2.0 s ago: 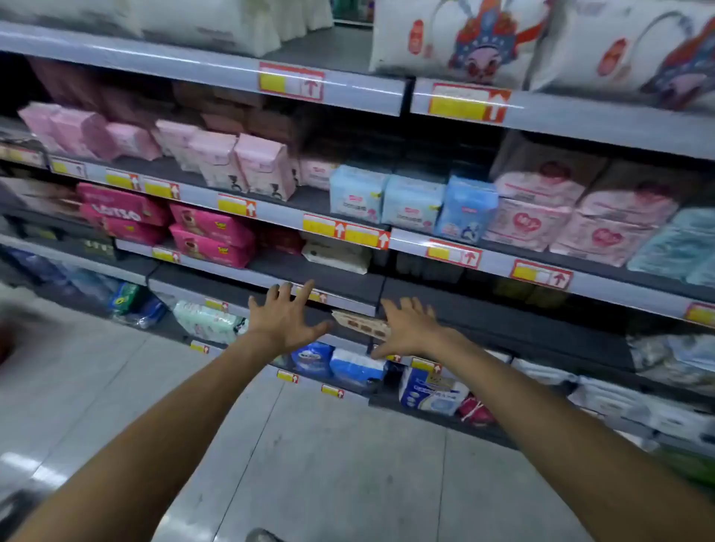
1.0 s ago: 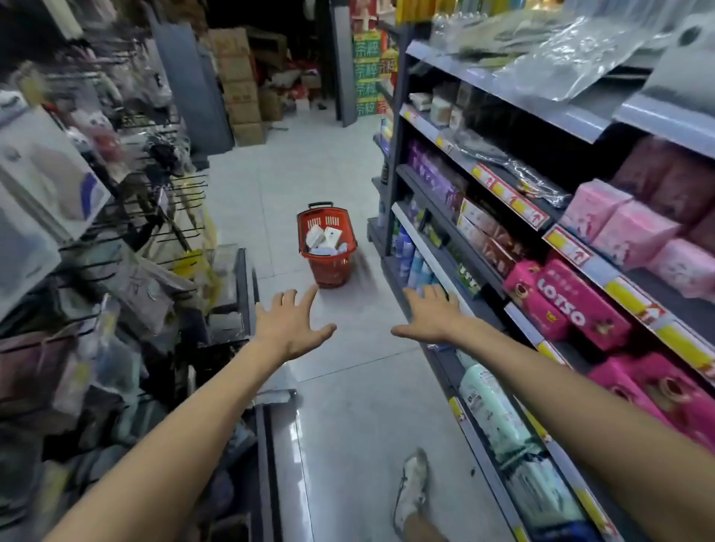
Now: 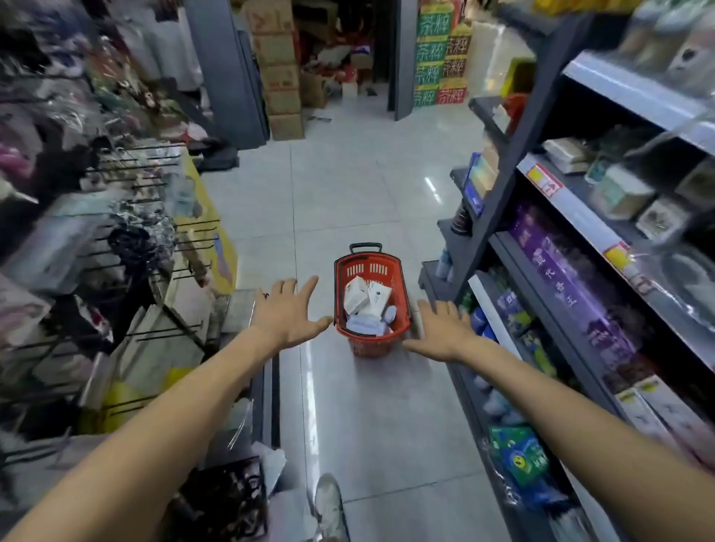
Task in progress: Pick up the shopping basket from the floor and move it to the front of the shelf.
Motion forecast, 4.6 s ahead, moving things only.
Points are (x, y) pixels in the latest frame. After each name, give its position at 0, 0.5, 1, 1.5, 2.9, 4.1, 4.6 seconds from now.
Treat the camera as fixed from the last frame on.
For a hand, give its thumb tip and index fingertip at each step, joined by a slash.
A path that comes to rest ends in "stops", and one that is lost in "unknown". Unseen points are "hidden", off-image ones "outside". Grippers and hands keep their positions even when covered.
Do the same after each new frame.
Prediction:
red shopping basket: (372, 302) (372, 302) (372, 302) (369, 301) (374, 330) outside outside
left hand: (332, 315)/(314, 273) (335, 229)/(327, 205) (355, 220)/(351, 207) (367, 251)/(368, 242) (391, 270)/(386, 269) outside outside
right hand: (400, 339)/(420, 298) (380, 261)/(400, 240) (384, 251)/(400, 251) (379, 289)/(390, 294) (397, 376)/(397, 370) outside unknown

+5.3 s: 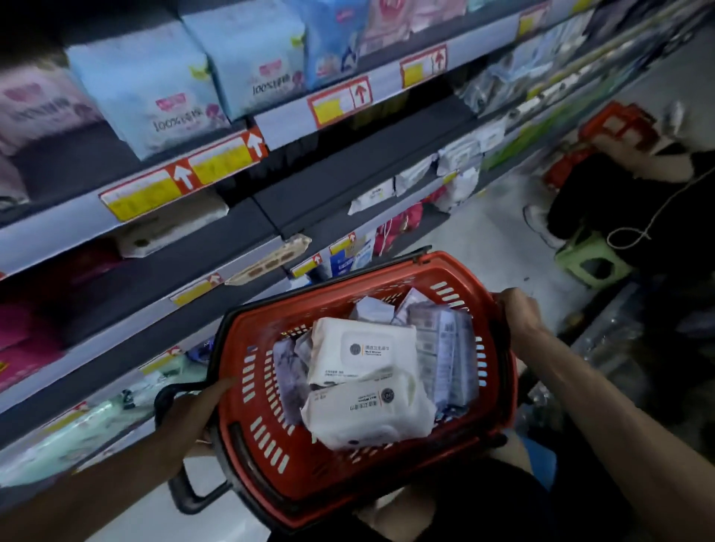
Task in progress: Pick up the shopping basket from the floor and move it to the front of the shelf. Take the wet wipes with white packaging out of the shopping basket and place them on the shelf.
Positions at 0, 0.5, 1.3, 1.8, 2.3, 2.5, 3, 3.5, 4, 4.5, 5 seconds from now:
red shopping basket: (360, 386) (394, 321) (386, 317) (376, 313) stops
white wet wipes pack: (363, 351) (363, 351) (363, 351) (363, 351) (363, 351) (363, 351) (363, 351) (403, 313) (403, 310) (401, 307) (406, 310)
left hand: (242, 381)/(243, 407) (261, 352)/(273, 377) (328, 333)/(331, 351) (307, 322)/(309, 332) (325, 329)/(307, 343) (332, 338)/(310, 344) (352, 321)/(337, 315) (355, 304)/(353, 311) (365, 301)/(348, 304) (370, 311)/(347, 295) (373, 316)/(349, 293)
right hand: (497, 304)/(495, 304) (473, 230)/(471, 233) (421, 274)/(420, 278) (411, 269)/(411, 268) (401, 281)/(413, 262) (400, 291)/(408, 274) (390, 298)/(390, 295) (380, 297)/(381, 298) (385, 291)/(380, 286) (388, 288)/(383, 266) (394, 297)/(387, 271)

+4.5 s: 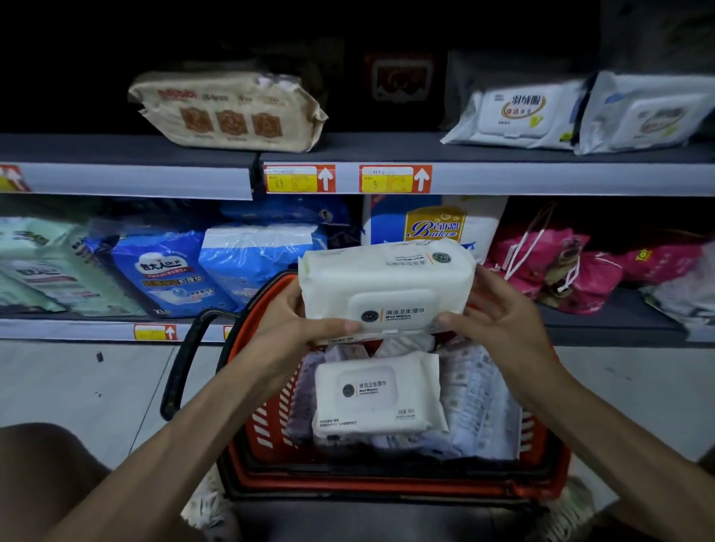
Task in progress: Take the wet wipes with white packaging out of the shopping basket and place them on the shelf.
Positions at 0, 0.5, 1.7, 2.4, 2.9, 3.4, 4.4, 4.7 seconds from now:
white wet wipes pack: (387, 288) (388, 272) outside outside outside stops
left hand: (356, 339)/(341, 284) (334, 335)/(324, 248) outside outside outside (310, 244)/(287, 159) (352, 444)/(365, 347) (348, 432)/(369, 346)
right hand: (443, 326)/(459, 267) (435, 336)/(451, 250) outside outside outside (352, 258)/(372, 120) (419, 453)/(390, 357) (411, 419)/(390, 344)

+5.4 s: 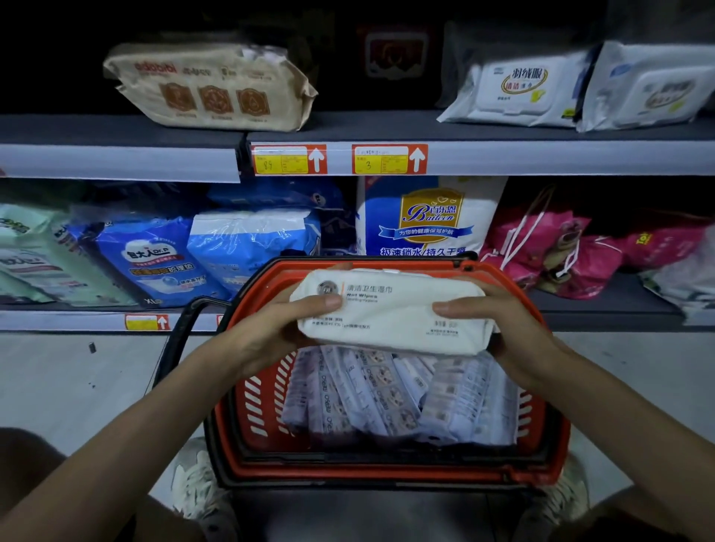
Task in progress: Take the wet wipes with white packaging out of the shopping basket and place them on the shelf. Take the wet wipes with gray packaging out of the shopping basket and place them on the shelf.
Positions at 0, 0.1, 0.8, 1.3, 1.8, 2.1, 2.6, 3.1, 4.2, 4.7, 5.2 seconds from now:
white wet wipes pack: (391, 312) (400, 306) (387, 328) (383, 294) (322, 243) (114, 66) hidden outside hidden hidden hidden
left hand: (345, 319)/(361, 290) (351, 316)/(362, 291) (320, 279)/(347, 308) (321, 271)/(337, 277) (273, 279)/(283, 223) (145, 206)/(110, 60) unknown
right hand: (434, 317)/(425, 288) (447, 297)/(434, 282) (443, 276)/(418, 313) (439, 286)/(427, 275) (411, 275)/(433, 178) (345, 189)/(378, 16) unknown

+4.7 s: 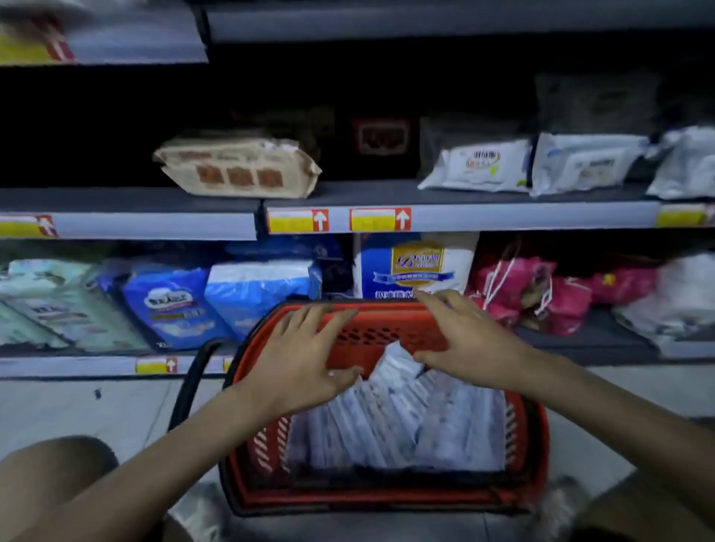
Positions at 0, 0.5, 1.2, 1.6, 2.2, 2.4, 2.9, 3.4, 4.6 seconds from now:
gray wet wipes multipack: (449, 422) (443, 414) (421, 397) (384, 323) (373, 318) (370, 325) (379, 319) (351, 317) (325, 241)
left hand: (362, 368)/(352, 310) (364, 410)/(364, 375) (358, 405)/(360, 387) (332, 327)/(349, 336) (328, 323)/(329, 309) (307, 302)/(325, 305) (333, 317)/(345, 319) (345, 326)/(326, 320) (349, 302)/(320, 244)
right hand: (412, 355)/(417, 288) (441, 375)/(457, 364) (416, 376)/(419, 353) (424, 314)/(415, 300) (414, 350)/(404, 304) (439, 329)/(401, 317) (434, 320)/(419, 292) (403, 325)/(398, 317) (372, 266)/(348, 222)

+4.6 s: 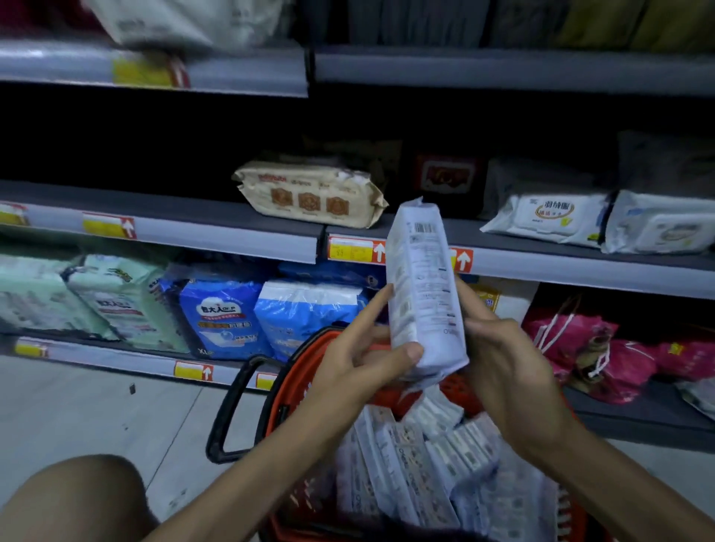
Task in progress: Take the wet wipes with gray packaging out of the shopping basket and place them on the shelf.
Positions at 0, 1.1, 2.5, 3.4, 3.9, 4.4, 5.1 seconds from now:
gray wet wipes multipack: (426, 293) outside outside hidden hidden hidden hidden
gray wet wipes multipack: (518, 497) (518, 497) (518, 497) (518, 497) (518, 497) (512, 479) (479, 392)
left hand: (424, 350)/(394, 284) outside (384, 4)/outside (413, 424)/(409, 372) (403, 473)/(410, 433) (404, 468)/(415, 428) (411, 398)/(411, 414)
right hand: (455, 318)/(430, 268) outside outside (486, 473)/(466, 397) (507, 465)/(511, 438) (495, 449)/(491, 423) (492, 382)/(492, 357)

